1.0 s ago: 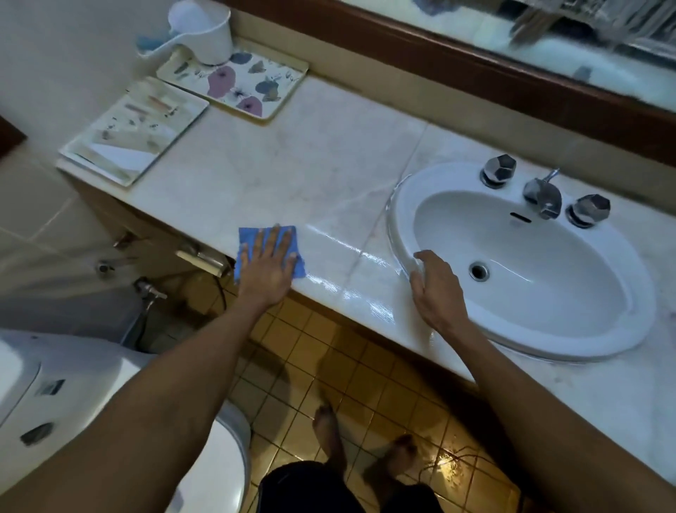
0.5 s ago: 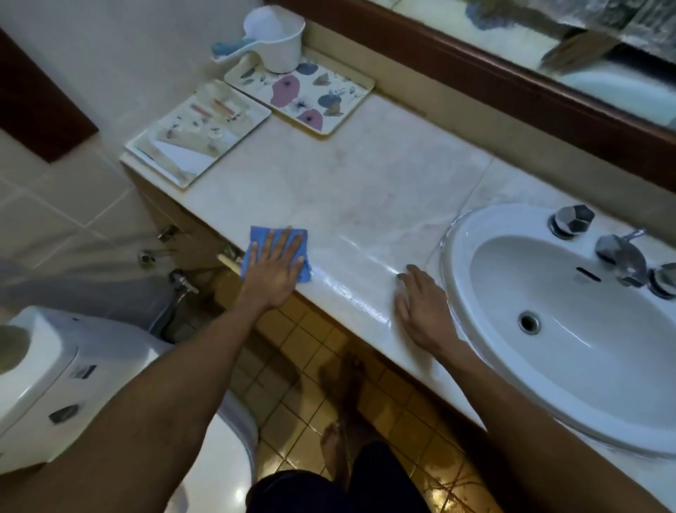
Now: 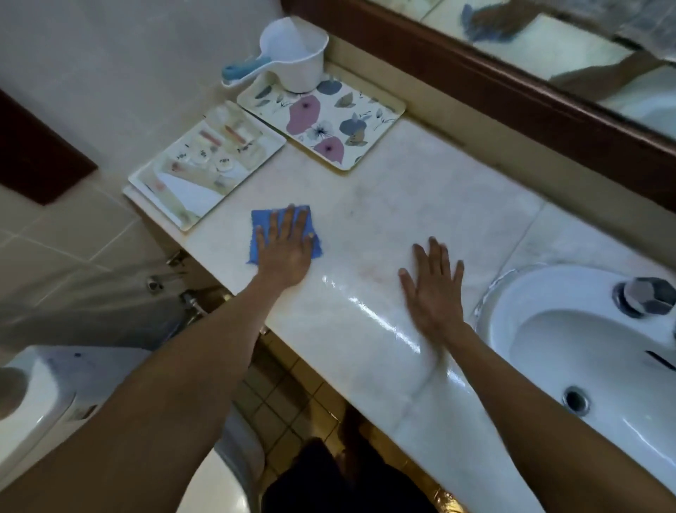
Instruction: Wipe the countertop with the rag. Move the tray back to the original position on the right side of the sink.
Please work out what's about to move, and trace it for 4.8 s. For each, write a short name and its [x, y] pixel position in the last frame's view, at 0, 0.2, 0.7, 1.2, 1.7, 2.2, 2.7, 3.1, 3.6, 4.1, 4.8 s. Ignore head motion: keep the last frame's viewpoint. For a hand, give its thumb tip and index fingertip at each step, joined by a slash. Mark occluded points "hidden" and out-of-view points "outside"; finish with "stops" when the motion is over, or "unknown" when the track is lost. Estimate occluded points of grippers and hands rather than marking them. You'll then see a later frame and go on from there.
blue rag: [284, 233] [352, 235] [327, 210] [401, 194] stops
white tray of toiletries: [207, 165] [207, 165] [207, 165] [207, 165] [207, 165] [217, 170] [218, 196] [232, 200] [339, 206] [584, 380] outside
left hand: [307, 233]/[299, 210] [376, 243]/[374, 221] [348, 210]/[344, 187] [422, 202]/[428, 184] [212, 189]/[223, 187] [168, 196]/[143, 194] [154, 213]/[132, 182] [161, 211]/[143, 172] [259, 200]/[257, 145] [477, 332]/[498, 256] outside
right hand: [407, 272]/[420, 248] [423, 248]/[435, 231] [440, 235]/[455, 220] [443, 239]/[455, 225] [334, 167]/[333, 167] [256, 162]/[266, 160] [246, 156]/[272, 142] [259, 173]/[286, 157] [394, 194]/[429, 176] outside outside

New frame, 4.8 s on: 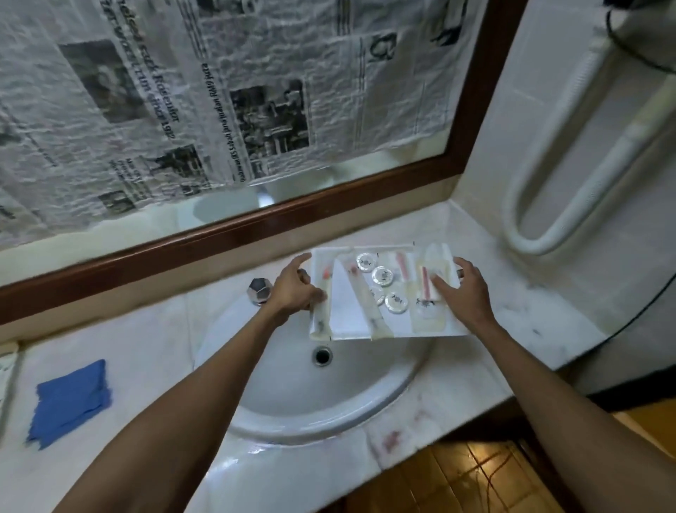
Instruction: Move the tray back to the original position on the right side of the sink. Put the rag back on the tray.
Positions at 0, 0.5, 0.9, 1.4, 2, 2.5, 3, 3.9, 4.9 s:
blue rag: [70, 401] [70, 401] [70, 401] [70, 401] [70, 401] [70, 401] [70, 401] [75, 392] [5, 404]
white tray of toiletries: [386, 292] [422, 241] [432, 229] [435, 222] [437, 217] [438, 211] [440, 206] hidden hidden
left hand: [322, 298]/[312, 257] [369, 249]/[355, 222] [391, 244]/[369, 224] [395, 241]/[375, 225] [399, 231]/[379, 228] [400, 225]/[378, 227] [323, 235]/[318, 232] [67, 392]/[60, 375] outside
right hand: [432, 277]/[452, 264] [458, 226]/[473, 223] [460, 219]/[469, 215] [455, 231]/[467, 210] [466, 246]/[471, 211] [463, 239]/[472, 211] [353, 227]/[349, 218] [141, 362]/[141, 347] [92, 367]/[102, 351]

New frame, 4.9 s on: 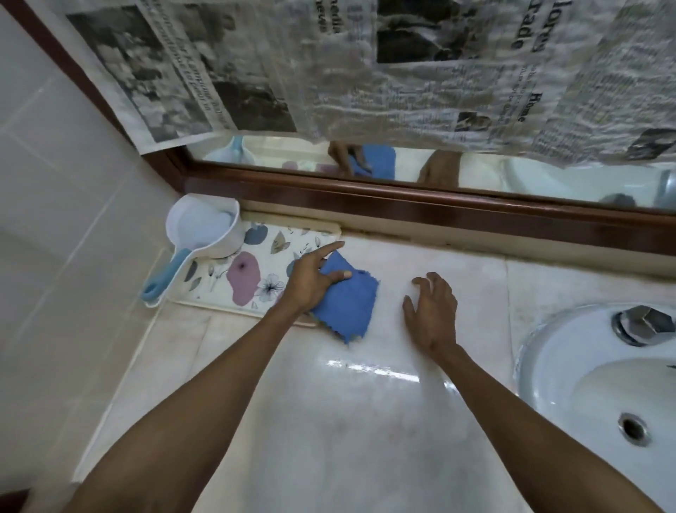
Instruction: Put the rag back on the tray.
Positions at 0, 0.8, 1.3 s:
blue rag: [344, 297] [297, 284] [286, 285]
left hand: [351, 273]/[343, 245] [295, 268]/[276, 242] [307, 303]/[314, 296]
right hand: [409, 299]/[417, 283] [376, 300]/[392, 281] [392, 326]/[399, 312]

